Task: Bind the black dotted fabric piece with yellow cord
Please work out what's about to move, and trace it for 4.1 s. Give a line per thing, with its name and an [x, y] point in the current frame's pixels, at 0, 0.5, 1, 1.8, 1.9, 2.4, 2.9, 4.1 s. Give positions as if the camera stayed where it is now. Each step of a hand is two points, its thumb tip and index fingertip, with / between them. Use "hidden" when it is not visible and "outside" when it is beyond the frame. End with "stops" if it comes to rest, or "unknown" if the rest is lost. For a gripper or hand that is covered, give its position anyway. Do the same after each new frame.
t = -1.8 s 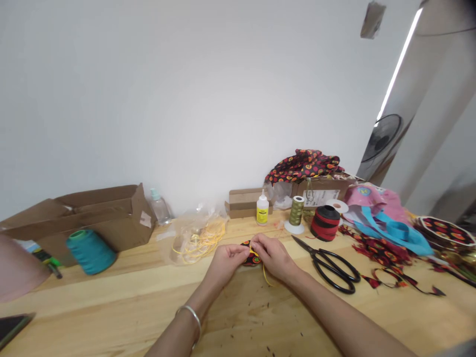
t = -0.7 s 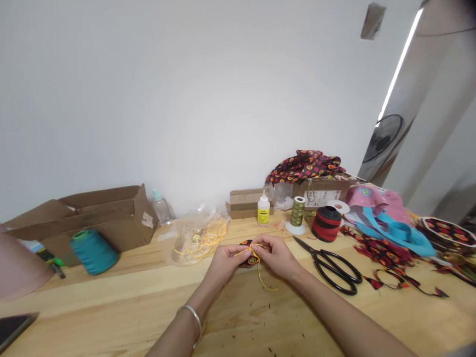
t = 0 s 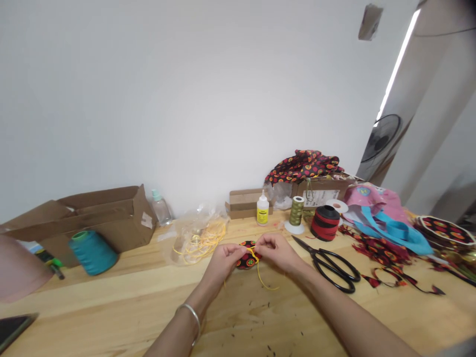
left hand: [250, 248]/[253, 256] [251, 251]/[254, 253] [251, 254]/[254, 262] [246, 246]/[249, 251] [246, 246]/[248, 249] [249, 249]/[247, 239] [250, 250]/[245, 239] [251, 251]/[251, 252]
right hand: [255, 248]/[255, 252] [261, 244]/[256, 246] [251, 257]/[242, 249] [252, 250]/[249, 251] [252, 249]/[249, 252] [252, 250]/[246, 252] [255, 246]/[256, 250] [252, 250]/[250, 259]

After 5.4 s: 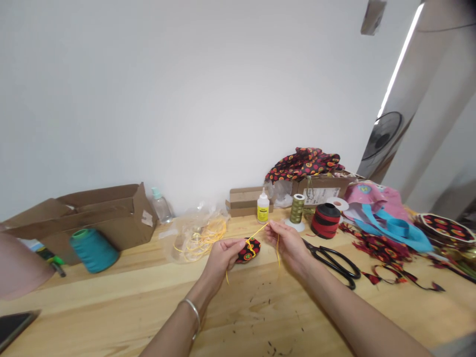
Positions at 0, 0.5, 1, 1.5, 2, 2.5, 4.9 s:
yellow cord: [253, 240] [253, 242] [255, 246] [253, 251] [254, 250] [254, 251] [249, 247]
left hand: [246, 242]/[250, 245] [248, 244]/[251, 239] [253, 251]/[256, 249] [252, 249]/[256, 246] [252, 248]/[256, 247] [253, 250]/[257, 249] [245, 247]/[246, 250]
right hand: [270, 222]/[268, 225] [269, 224]/[266, 226] [271, 221]/[269, 223] [253, 244]/[254, 255] [254, 241]/[255, 250] [253, 242]/[253, 250] unknown

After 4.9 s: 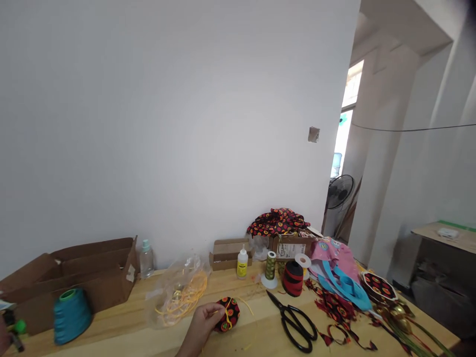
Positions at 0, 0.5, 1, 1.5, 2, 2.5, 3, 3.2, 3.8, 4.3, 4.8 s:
black dotted fabric piece: [228, 313] [226, 316] [227, 312] [227, 316] [226, 312] [227, 310] [222, 304] [222, 303] [227, 303] [229, 318] [227, 315]
yellow cord: [230, 308] [230, 310] [221, 314] [229, 314] [226, 309] [226, 307] [226, 310] [227, 308] [230, 306] [231, 317] [227, 316]
left hand: [226, 308]/[227, 312] [227, 309]/[228, 312] [226, 312]/[230, 316] [228, 312]/[232, 315] [229, 311]/[231, 316] [229, 310]/[233, 317] [225, 312]/[226, 315] [225, 311]/[226, 311] [230, 311]/[228, 299] [227, 312]/[225, 302] [225, 310]/[223, 300]

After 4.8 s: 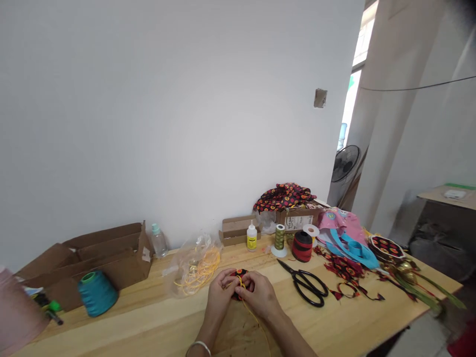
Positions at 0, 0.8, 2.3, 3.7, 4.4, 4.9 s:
left hand: [239, 279]/[236, 271] [240, 278]/[240, 279] [242, 278]/[241, 280] [242, 277]/[242, 277] stops
right hand: [239, 288]/[240, 284] [243, 275]/[240, 280] [247, 273]/[244, 278] [245, 275]/[242, 269] [247, 271]/[245, 274] [244, 275]/[242, 276]

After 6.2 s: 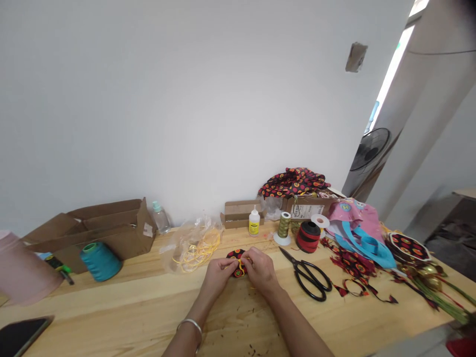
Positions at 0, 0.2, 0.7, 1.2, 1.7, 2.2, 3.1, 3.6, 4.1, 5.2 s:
yellow cord: [240, 264] [240, 264] [239, 264] [238, 267] [238, 266] [235, 267] [237, 271] stops
right hand: [245, 258]/[242, 261] [244, 258]/[242, 261] [243, 260]/[240, 263] [242, 261]/[239, 264] [242, 258]/[239, 261] [242, 259]/[240, 263] [241, 263]/[237, 267] [240, 267]/[236, 268] [242, 263]/[240, 264] [242, 262]/[240, 264]

